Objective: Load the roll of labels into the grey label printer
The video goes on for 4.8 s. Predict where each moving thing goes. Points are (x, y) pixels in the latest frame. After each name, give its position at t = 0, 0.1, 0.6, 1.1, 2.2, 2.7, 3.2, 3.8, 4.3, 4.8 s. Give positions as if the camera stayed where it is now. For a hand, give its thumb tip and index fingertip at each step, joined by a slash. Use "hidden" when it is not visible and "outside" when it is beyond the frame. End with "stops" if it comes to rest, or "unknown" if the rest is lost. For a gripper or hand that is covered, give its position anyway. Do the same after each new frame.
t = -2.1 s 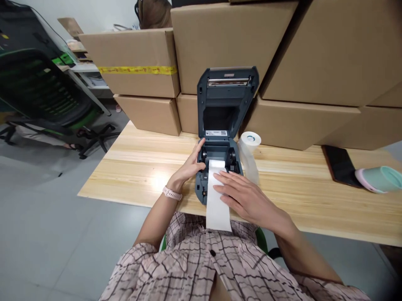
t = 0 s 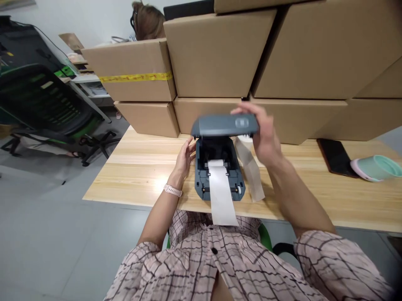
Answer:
small narrow white paper roll: (215, 165) (215, 165) (215, 165) (215, 165) (215, 165) (215, 165) (215, 165) (215, 164) (291, 148) (263, 158)
left hand: (189, 141)/(194, 137) (188, 140)/(194, 137) (218, 183)/(210, 155) (212, 186)/(205, 163) (197, 203)/(191, 181) (186, 169)/(188, 145) (209, 161)/(197, 138) (203, 164)/(194, 136) (203, 164)/(198, 138) (204, 164)/(199, 138)
right hand: (268, 118)/(235, 102) (265, 148)/(232, 130) (235, 180)/(236, 157) (235, 181)/(240, 158) (220, 191)/(219, 178) (241, 177)/(259, 132) (228, 112)/(231, 88) (214, 161)/(210, 162) (294, 155)/(277, 141) (263, 163)/(259, 154)

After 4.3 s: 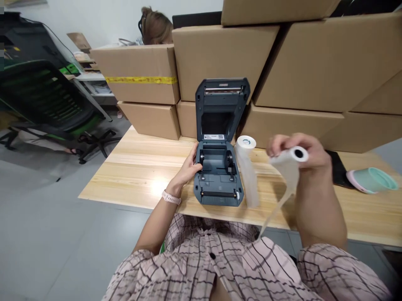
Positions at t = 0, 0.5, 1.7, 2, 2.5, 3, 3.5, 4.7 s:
small narrow white paper roll: (290, 156) (263, 165) (258, 162) stops
large wide white label roll: (245, 147) (245, 147) (230, 146) (216, 157) (214, 161) (215, 161) (214, 162) (214, 173)
left hand: (203, 168)/(199, 141) (204, 167)/(199, 141) (202, 168)/(199, 141) (202, 168)/(198, 141) (202, 168)/(200, 141) (208, 165)/(200, 142) (206, 169)/(202, 142) (180, 148)/(183, 138)
right hand: (293, 163)/(276, 149) (262, 169)/(258, 161) (231, 161)/(221, 142) (210, 170)/(206, 155) (218, 201)/(206, 183) (219, 219)/(208, 189) (219, 218)/(206, 192) (255, 150)/(229, 146)

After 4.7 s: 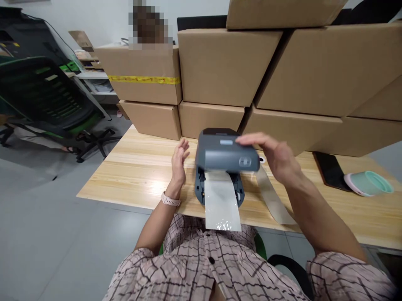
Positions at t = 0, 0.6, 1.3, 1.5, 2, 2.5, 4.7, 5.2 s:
large wide white label roll: (217, 174) hidden hidden hidden hidden hidden (258, 135) (243, 147)
left hand: (182, 148)/(186, 138) (208, 192)/(214, 179) (220, 212)/(213, 233) (223, 215)/(210, 235) (196, 199)/(194, 210) unknown
right hand: (259, 152)/(232, 147) (232, 198)/(222, 185) (230, 195)/(222, 185) (230, 195)/(222, 185) (223, 194)/(219, 184) (241, 203)/(246, 173) (253, 143)/(244, 110) (241, 150)/(237, 129)

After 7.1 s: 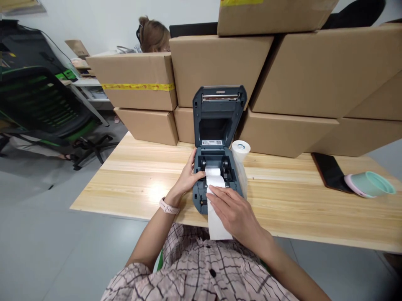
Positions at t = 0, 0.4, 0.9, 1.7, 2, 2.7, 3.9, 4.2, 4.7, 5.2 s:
grey label printer: (215, 161) (216, 160) (217, 161) (221, 178) (222, 178) (220, 175) (224, 174) (224, 167) (217, 161) (217, 161)
left hand: (207, 171)/(197, 148) (208, 172)/(197, 148) (195, 157)/(192, 148) (210, 161)/(210, 135) (238, 181)/(235, 139) (193, 181)/(192, 169) (184, 186)/(186, 199) (202, 160)/(194, 142) (212, 171)/(197, 144) (205, 174)/(196, 145)
right hand: (214, 204)/(203, 196) (213, 209)/(203, 197) (259, 110)/(263, 79) (223, 176)/(211, 168) (212, 177)/(203, 154) (228, 174)/(218, 160) (234, 222)/(240, 176) (239, 137)/(250, 93) (228, 117)/(233, 94) (217, 170)/(211, 169)

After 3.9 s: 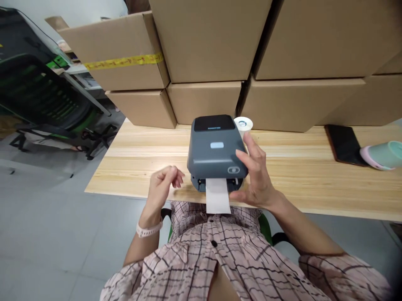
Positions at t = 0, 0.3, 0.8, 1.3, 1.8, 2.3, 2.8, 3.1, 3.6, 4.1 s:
grey label printer: (216, 152) (214, 145) (212, 141) (214, 142) (214, 142) (215, 141) (215, 141) stops
small narrow white paper roll: (212, 154) (212, 154) (212, 154) (211, 153) (233, 139) (265, 142) stops
large wide white label roll: (243, 127) (243, 127) (243, 127) (243, 127) (243, 127) (243, 127) (239, 130) (244, 130) (212, 144) (210, 149)
left hand: (178, 168)/(182, 180) (198, 142)/(190, 124) (208, 151)/(193, 126) (202, 156)/(193, 127) (200, 156)/(196, 127) stops
right hand: (227, 198)/(232, 153) (228, 108)/(240, 49) (220, 88)/(224, 57) (215, 151)/(210, 151) (236, 151)/(222, 139) (263, 149)/(261, 136) (241, 140)/(233, 122) (244, 132)/(239, 121) (206, 157)/(203, 138) (208, 170)/(199, 157)

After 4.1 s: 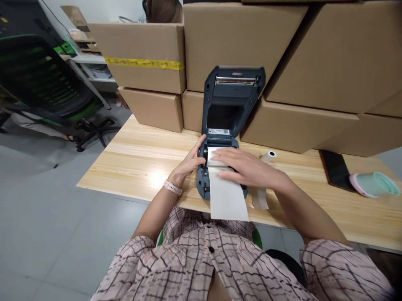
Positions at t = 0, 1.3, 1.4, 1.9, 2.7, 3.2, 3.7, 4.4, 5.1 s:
grey label printer: (220, 149) (222, 148) (221, 148) (222, 148) (223, 165) stops
left hand: (206, 163)/(207, 134) (208, 157)/(207, 134) (208, 154)/(207, 134) (199, 142)/(201, 134) (208, 160)/(196, 134) (212, 173)/(200, 150) (212, 176)/(200, 154) (221, 212)/(213, 220) (201, 189)/(194, 167)
right hand: (217, 177)/(208, 163) (214, 217)/(207, 185) (218, 218)/(208, 185) (271, 75)/(276, 56) (238, 175)/(250, 150) (237, 178)/(250, 152) (235, 176)/(250, 149) (235, 181)/(229, 171) (248, 197)/(257, 166)

